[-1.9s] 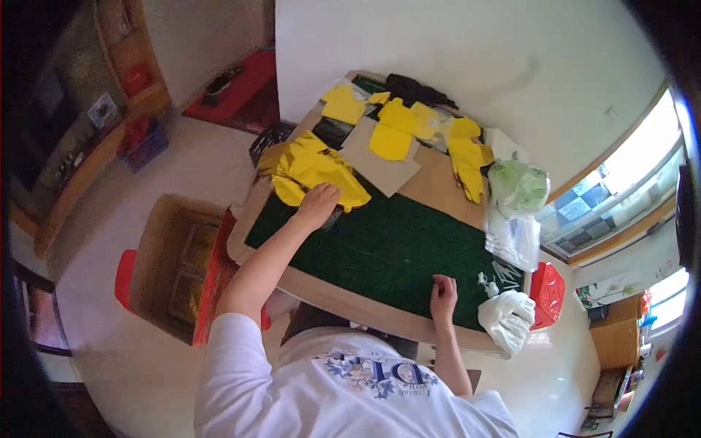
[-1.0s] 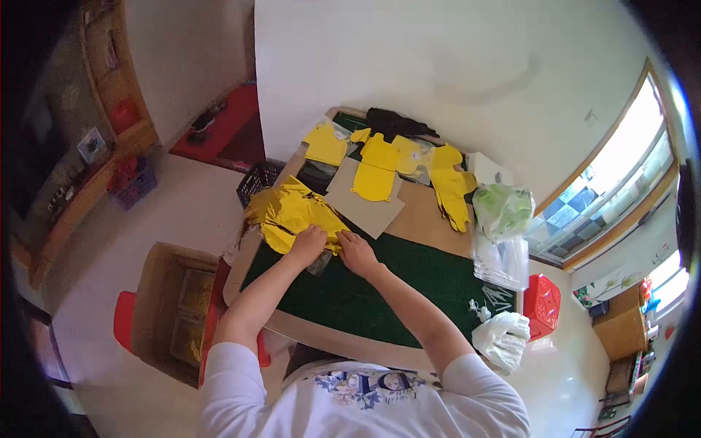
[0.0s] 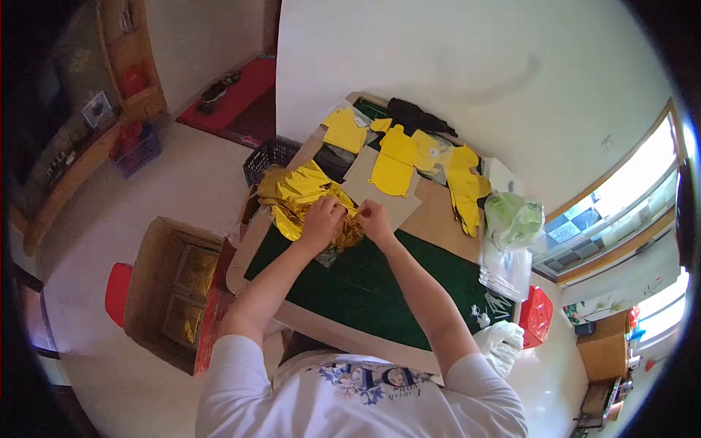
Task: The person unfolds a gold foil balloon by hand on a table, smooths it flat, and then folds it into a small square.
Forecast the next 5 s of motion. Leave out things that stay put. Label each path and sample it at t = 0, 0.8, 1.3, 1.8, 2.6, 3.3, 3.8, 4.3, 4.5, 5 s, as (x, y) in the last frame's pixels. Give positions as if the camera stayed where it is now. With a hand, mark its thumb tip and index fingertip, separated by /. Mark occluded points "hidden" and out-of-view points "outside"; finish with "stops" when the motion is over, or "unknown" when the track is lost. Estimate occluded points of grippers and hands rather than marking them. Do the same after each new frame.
gold foil letter A balloon: (307, 188) (316, 184) (348, 181) (445, 223) (541, 317) (461, 249) (476, 261) (507, 240) stops
gold foil letter A balloon: hidden (286, 205) (259, 174) (191, 140) (318, 219) (312, 219) stops
left hand: (339, 216)/(341, 209) (354, 239)/(347, 198) (231, 170)/(237, 167) (156, 142)/(169, 142) (363, 248)/(360, 220) (367, 274)/(375, 245) (395, 289)/(403, 268) (402, 280)/(409, 262) stops
right hand: (356, 213)/(359, 213) (358, 192)/(360, 194) (398, 159)/(397, 160) (538, 233)/(534, 223) (532, 286)/(531, 280) (440, 278)/(450, 261) (447, 286)/(450, 273) (472, 230)/(475, 224) (475, 231)/(475, 231) (480, 208)/(483, 212)

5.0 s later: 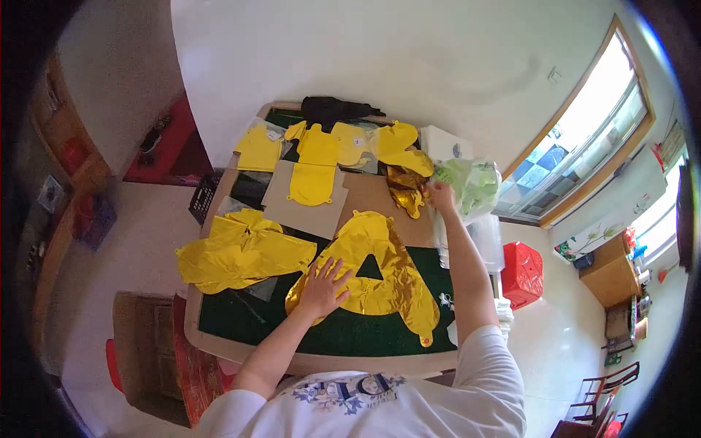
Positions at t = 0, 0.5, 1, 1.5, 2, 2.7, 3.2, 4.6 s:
wide gold foil balloon: hidden hidden (408, 201) (395, 197) (396, 205) (207, 182) (183, 260) (341, 295)
wide gold foil balloon: (405, 166) (409, 168) (409, 165) (407, 167) (404, 170) (439, 99) (407, 161) (405, 168)
left hand: (347, 293)/(351, 271) (396, 217)/(391, 192) (402, 202)/(399, 197) (398, 197)/(393, 205) (397, 202)/(394, 204) (149, 221)/(154, 207) (136, 307)/(133, 288) (300, 208)/(300, 212)
right hand: (421, 187)/(427, 191) (423, 190)/(422, 188) (408, 195)/(408, 194) (411, 198)/(414, 196) (406, 200)/(407, 195) (478, 90)/(481, 82) (419, 191)/(417, 190) (379, 310)/(379, 310)

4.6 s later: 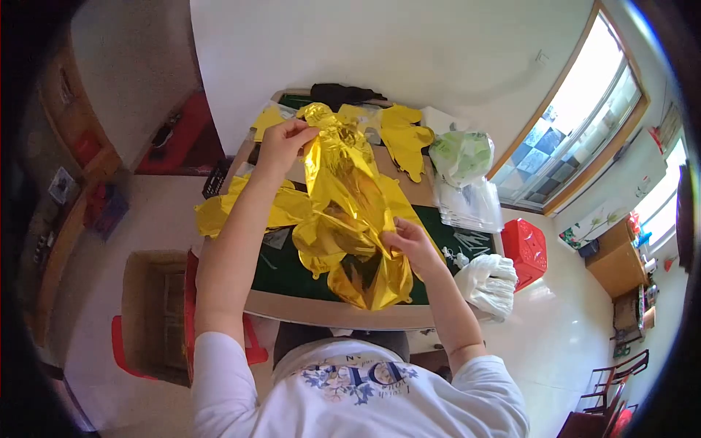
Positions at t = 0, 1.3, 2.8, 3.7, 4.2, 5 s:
wide gold foil balloon: (348, 214) (380, 235) (378, 231) stops
left hand: (316, 130)/(315, 135) (346, 240)/(347, 225) (336, 240)/(336, 224) (333, 239)/(333, 225) (346, 181)/(350, 167) (368, 267)/(373, 249)
right hand: (383, 230)/(383, 232) (377, 268)/(376, 250) (412, 234)/(414, 222) stops

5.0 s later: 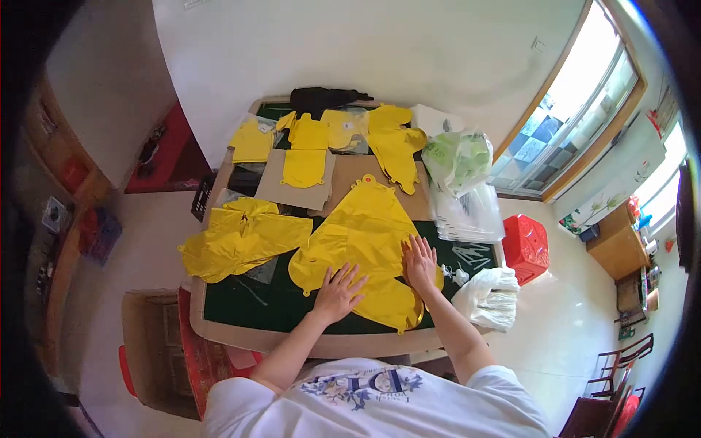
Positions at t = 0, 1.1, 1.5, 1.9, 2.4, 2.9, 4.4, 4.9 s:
left hand: (362, 297)/(366, 277) (364, 293)/(367, 273) (365, 293)/(367, 273) (363, 293)/(367, 273) (363, 293)/(367, 272) (345, 282)/(340, 261) (332, 282)/(328, 268) (312, 210)/(313, 200)
right hand: (408, 252)/(411, 237) (403, 252)/(408, 237) (397, 247)/(398, 231) (418, 266)/(419, 247) (449, 268)/(455, 247) (376, 259)/(376, 242) (393, 267)/(396, 251) (401, 303)/(400, 292)

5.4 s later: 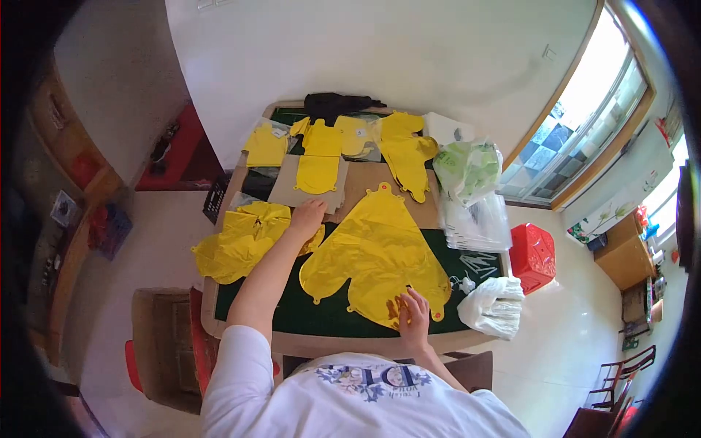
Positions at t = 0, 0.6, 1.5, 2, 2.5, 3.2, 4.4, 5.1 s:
long narrow gold foil balloon: (319, 157) (319, 157) (325, 120) (331, 125) (356, 157) (346, 187) (348, 188) (335, 212)
long narrow gold foil balloon: hidden hidden (325, 119) (330, 129) (357, 169) (353, 200) (351, 192) (372, 157)
left hand: (321, 211)/(322, 206) (327, 205)/(322, 205) (298, 103)/(294, 103) (296, 119)/(301, 117) (330, 144)/(338, 148) (347, 166)/(349, 155) (339, 170)/(348, 161) (319, 179)/(321, 167)
right hand: (404, 307)/(402, 296) (406, 310)/(405, 297) (414, 310)/(412, 299) (366, 222)/(390, 159) (356, 180)/(372, 131) (342, 220)/(365, 127) (351, 224)/(352, 133) (387, 171)/(380, 166)

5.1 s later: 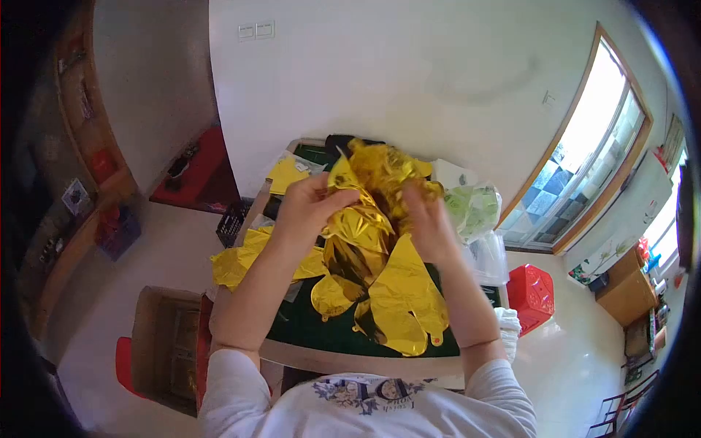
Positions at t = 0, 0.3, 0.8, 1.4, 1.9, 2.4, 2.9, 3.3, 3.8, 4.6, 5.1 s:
long narrow gold foil balloon: (356, 230) (272, 231) (136, 303) (148, 333) (171, 307) (296, 252) (344, 234) (365, 226) (332, 239) (384, 270) (389, 285)
long narrow gold foil balloon: (392, 181) (422, 188) (400, 171) (336, 156) (333, 198) stops
left hand: (354, 193)/(354, 186) (178, 231)/(178, 217) (87, 328)/(85, 314) (96, 330)/(97, 319) (134, 299)/(124, 281) (290, 215)/(283, 213) (315, 192)/(305, 190) (343, 244)/(333, 204) (302, 238)/(315, 230) (357, 281)/(350, 268) (365, 312)/(366, 295)
right hand: (403, 192)/(397, 190) (486, 143)/(477, 157) (412, 117)/(405, 120) (336, 196)/(318, 189) (336, 214)/(315, 200) (310, 255)/(300, 236) (364, 235)/(361, 223) (381, 210)/(381, 192) (374, 289)/(384, 243) (404, 305)/(404, 303) (408, 308)/(412, 301)

